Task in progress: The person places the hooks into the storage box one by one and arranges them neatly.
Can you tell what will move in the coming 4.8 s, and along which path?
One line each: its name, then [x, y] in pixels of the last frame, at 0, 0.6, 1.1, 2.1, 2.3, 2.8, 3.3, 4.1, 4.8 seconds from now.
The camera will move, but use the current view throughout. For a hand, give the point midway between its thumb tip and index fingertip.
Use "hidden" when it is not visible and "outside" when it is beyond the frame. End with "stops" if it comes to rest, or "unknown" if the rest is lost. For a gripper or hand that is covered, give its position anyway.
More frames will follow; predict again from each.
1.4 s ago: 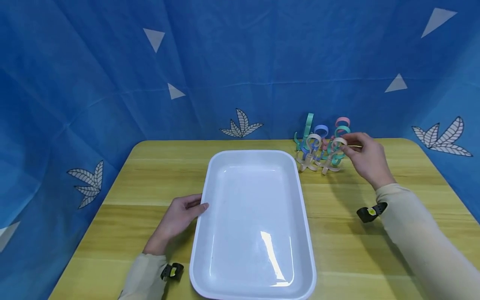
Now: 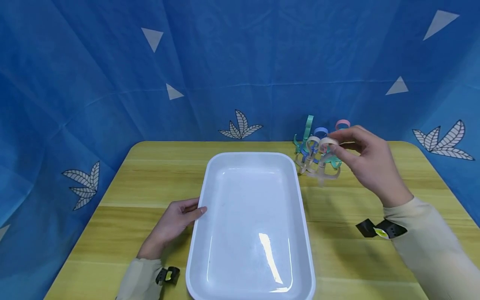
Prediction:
beige plastic hook: [323, 164] [287, 165] [261, 170] [238, 173] stops
right hand: [330, 142] [290, 140] [259, 151] [239, 157] [244, 153] [272, 145] [310, 133] [312, 138] [315, 139]

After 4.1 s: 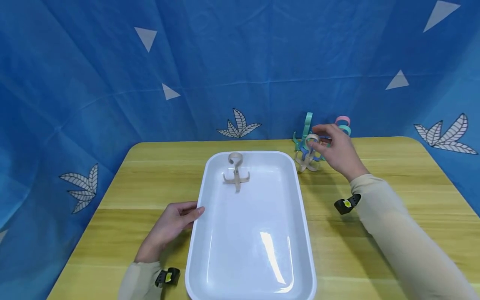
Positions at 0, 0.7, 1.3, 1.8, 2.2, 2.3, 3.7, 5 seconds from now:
beige plastic hook: [308, 155] [305, 155] [312, 157] [314, 160] [303, 160] [298, 161] [270, 173] [270, 174]
right hand: [311, 136] [314, 137] [323, 136] [324, 139] [312, 140] [307, 140] [272, 158] [320, 137]

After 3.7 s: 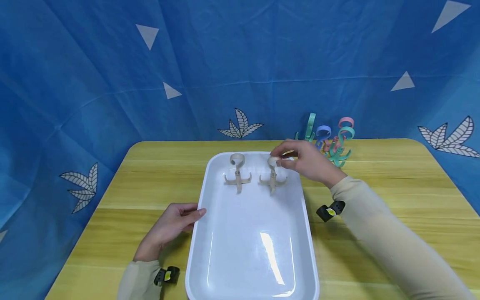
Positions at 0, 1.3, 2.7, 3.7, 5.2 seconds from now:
green plastic hook: [339, 148] [339, 148] [340, 150] [345, 151] [327, 175]
right hand: [275, 159] [323, 139] [349, 128] [353, 129] [335, 153]

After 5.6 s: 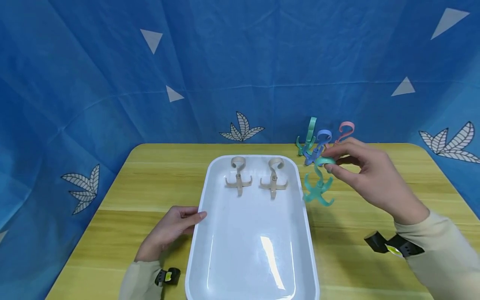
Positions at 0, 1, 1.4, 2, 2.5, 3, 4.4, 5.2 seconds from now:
green plastic hook: [319, 182] [272, 191] [252, 195] [238, 205] stops
right hand: [324, 161] [270, 175] [248, 181] [233, 191] [233, 190] [243, 187] [319, 152] [328, 133]

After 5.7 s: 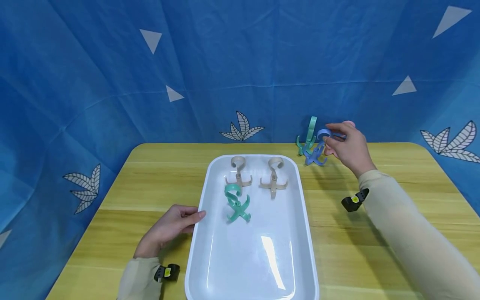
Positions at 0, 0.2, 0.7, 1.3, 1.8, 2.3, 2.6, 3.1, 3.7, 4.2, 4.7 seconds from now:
blue plastic hook: [318, 148] [318, 148] [319, 151] [328, 159] [334, 167] [324, 178] [313, 186] [302, 193] [283, 207] [278, 207] [278, 205]
right hand: [326, 132] [325, 131] [326, 133] [337, 137] [341, 144] [330, 155] [321, 162] [308, 172] [285, 190] stops

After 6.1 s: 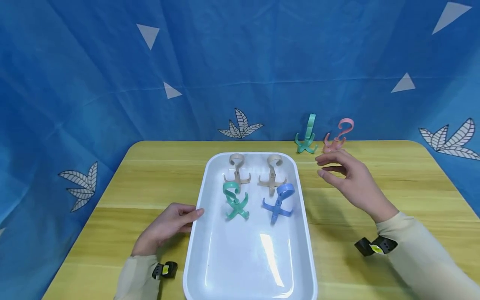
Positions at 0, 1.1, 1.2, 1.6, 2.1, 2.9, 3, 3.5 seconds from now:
green plastic hook: [307, 135] [307, 135] [307, 135] [307, 135] [308, 134] [314, 139] [316, 141] [325, 158]
right hand: [317, 164] [322, 124] [319, 123] [316, 120] [312, 117] [317, 121] [320, 123] [330, 142]

